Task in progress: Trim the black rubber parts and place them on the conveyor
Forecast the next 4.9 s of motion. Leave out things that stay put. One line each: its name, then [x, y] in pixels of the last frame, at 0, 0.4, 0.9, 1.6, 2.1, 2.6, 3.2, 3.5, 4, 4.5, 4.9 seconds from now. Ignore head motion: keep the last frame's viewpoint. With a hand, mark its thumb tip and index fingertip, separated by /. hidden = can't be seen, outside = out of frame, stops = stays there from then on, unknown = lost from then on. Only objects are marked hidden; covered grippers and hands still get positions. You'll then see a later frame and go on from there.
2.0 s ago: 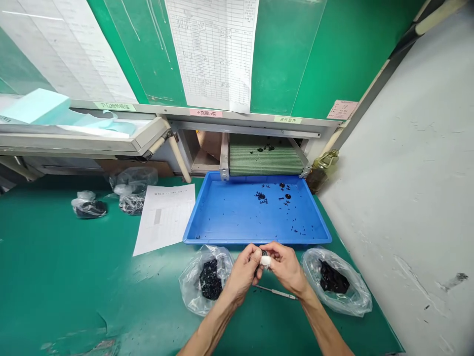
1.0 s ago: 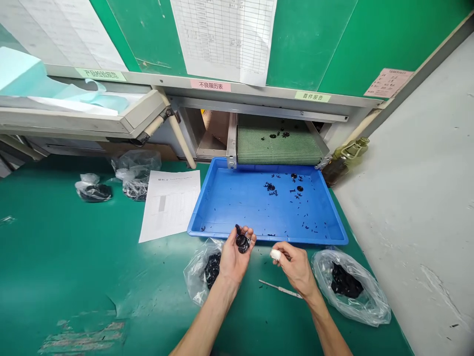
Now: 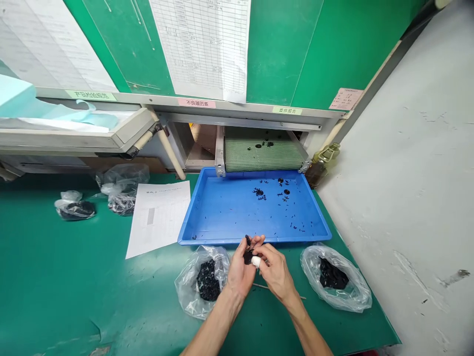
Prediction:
handful of black rubber discs: [248, 252] [242, 265] [259, 275] [271, 261] [257, 255] [249, 253] [263, 263] [262, 278] [252, 258] [243, 259] [246, 261]
black rubber disc: [287, 192] [287, 192] [287, 192] [287, 192] [287, 192] [286, 192] [266, 249] hidden hidden hidden hidden
left hand: [245, 239]/[249, 240] [245, 248]/[245, 244] [269, 265]/[265, 278] [272, 250]/[274, 256] [261, 242]/[262, 241] [254, 238]/[251, 238] [267, 247]/[268, 252] [269, 261]/[266, 276] [256, 246]/[257, 253] [250, 242]/[248, 247] [252, 243]/[253, 245]
right hand: [260, 260]/[251, 257] [271, 264]/[266, 263] [274, 278]/[268, 273] [287, 256]/[278, 250] [298, 226]/[287, 221] [282, 190]/[283, 188] [270, 250]/[268, 245] [275, 272]/[265, 271] [283, 253]/[270, 251] [258, 190]/[260, 188] [262, 196]/[263, 194]

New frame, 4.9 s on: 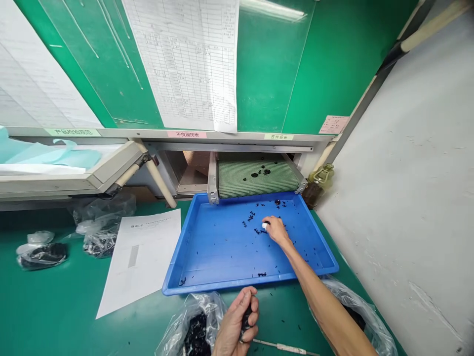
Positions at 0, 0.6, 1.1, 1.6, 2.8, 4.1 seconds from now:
handful of black rubber discs: [247, 316] [256, 335] [257, 340] [266, 327] hidden [265, 350]
black rubber disc: [266, 222] [262, 315] [262, 331] hidden hidden hidden
left hand: [252, 291]/[253, 292] [261, 312]/[262, 321] [261, 322]/[260, 327] [266, 306]/[265, 307] unknown
right hand: [261, 223]/[261, 221] [270, 320]/[258, 309] [269, 344]/[257, 334] [274, 313]/[266, 317] [270, 223]/[268, 224] [276, 332]/[265, 321]

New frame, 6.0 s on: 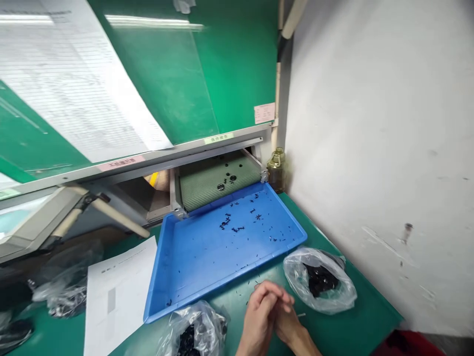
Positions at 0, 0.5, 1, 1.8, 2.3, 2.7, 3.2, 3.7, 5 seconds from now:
handful of black rubber discs: hidden hidden hidden [233, 312] [232, 314] [231, 315] [229, 316] [231, 326] [257, 304]
black rubber disc: [221, 187] [221, 187] [221, 187] [221, 187] [221, 187] [225, 223] [219, 309] [218, 340] hidden
black rubber disc: [233, 179] [233, 180] [230, 230] [235, 305] hidden hidden hidden hidden hidden

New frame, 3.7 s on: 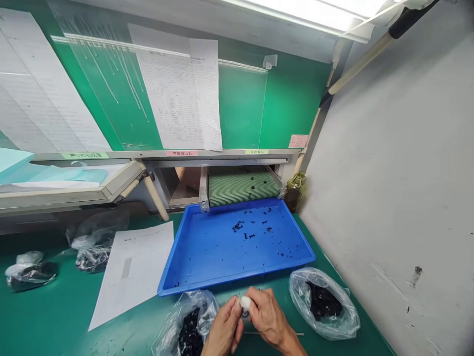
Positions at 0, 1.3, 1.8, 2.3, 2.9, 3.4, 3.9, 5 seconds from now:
slim metal trimming tool: [256, 333] [256, 333] [256, 333] hidden hidden hidden [284, 311] [267, 313]
handful of black rubber discs: [243, 314] [269, 301] hidden hidden hidden hidden hidden hidden
small black rubber part: hidden [243, 223] [243, 223] [238, 225] [242, 221] [251, 274] [252, 292] [252, 282]
left hand: [244, 298]/[243, 316] [270, 289]/[271, 289] [295, 281]/[297, 283] [238, 224]/[237, 224] [244, 222]/[243, 222] [249, 276]/[245, 267] [252, 298]/[248, 290] [252, 283]/[249, 281]
right hand: [247, 301]/[245, 314] [258, 341]/[250, 322] [255, 331]/[253, 322] [268, 324]/[254, 311] [275, 281]/[268, 274] [273, 292]/[262, 287] [265, 300]/[252, 295] [252, 284]/[253, 295]

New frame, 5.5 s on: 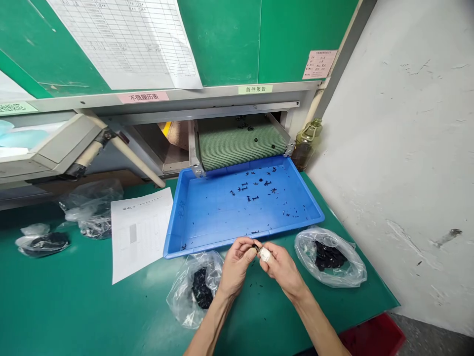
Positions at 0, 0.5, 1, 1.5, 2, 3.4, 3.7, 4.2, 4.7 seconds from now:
slim metal trimming tool: [270, 263] [272, 261] [269, 270] [295, 289] [274, 260] hidden hidden [272, 269] [279, 266]
small black rubber part: [257, 247] [258, 250] [259, 260] [265, 258] [255, 258] [254, 270] [255, 277] [256, 266] [261, 268]
left hand: [256, 249]/[253, 244] [257, 252]/[256, 246] [261, 261]/[257, 254] [266, 259]/[263, 256] [257, 260]/[253, 257] [259, 270]/[255, 268] [259, 276]/[255, 274] [262, 267]/[257, 263] [259, 267]/[261, 263]
right hand: [260, 250]/[262, 261] [264, 255]/[262, 262] [262, 260]/[266, 276] [287, 250]/[287, 260] [270, 260]/[259, 250] [274, 279]/[260, 281] [265, 281]/[268, 297] [269, 274]/[269, 288] [268, 267]/[265, 269]

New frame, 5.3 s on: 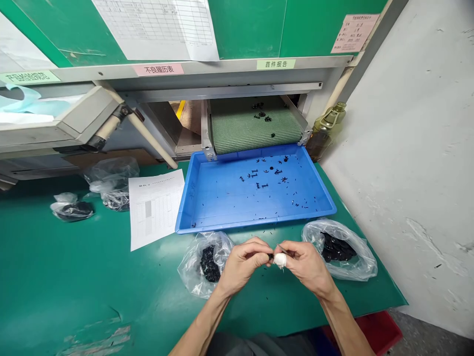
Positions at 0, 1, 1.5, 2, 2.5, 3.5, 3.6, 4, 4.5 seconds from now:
slim metal trimming tool: [286, 257] [284, 261] [281, 254] [302, 278] [282, 262] [284, 248] [282, 250] [293, 269] [291, 267]
small black rubber part: [270, 257] [268, 260] [265, 251] [264, 250] [262, 248] [252, 239] [245, 242] [199, 265] hidden
left hand: [271, 256]/[275, 255] [268, 261]/[270, 257] [264, 251]/[265, 247] [263, 250]/[263, 246] [264, 249]/[262, 245] [251, 240]/[249, 237] [247, 242]/[246, 239] [195, 266]/[199, 261] [211, 264]/[210, 261]
right hand: [276, 256]/[272, 263] [274, 259]/[272, 267] [282, 257]/[267, 253] [281, 263]/[269, 262] [273, 257]/[269, 266] [282, 245]/[270, 234] [282, 247]/[271, 238] [279, 256]/[271, 252] [277, 255]/[270, 251]

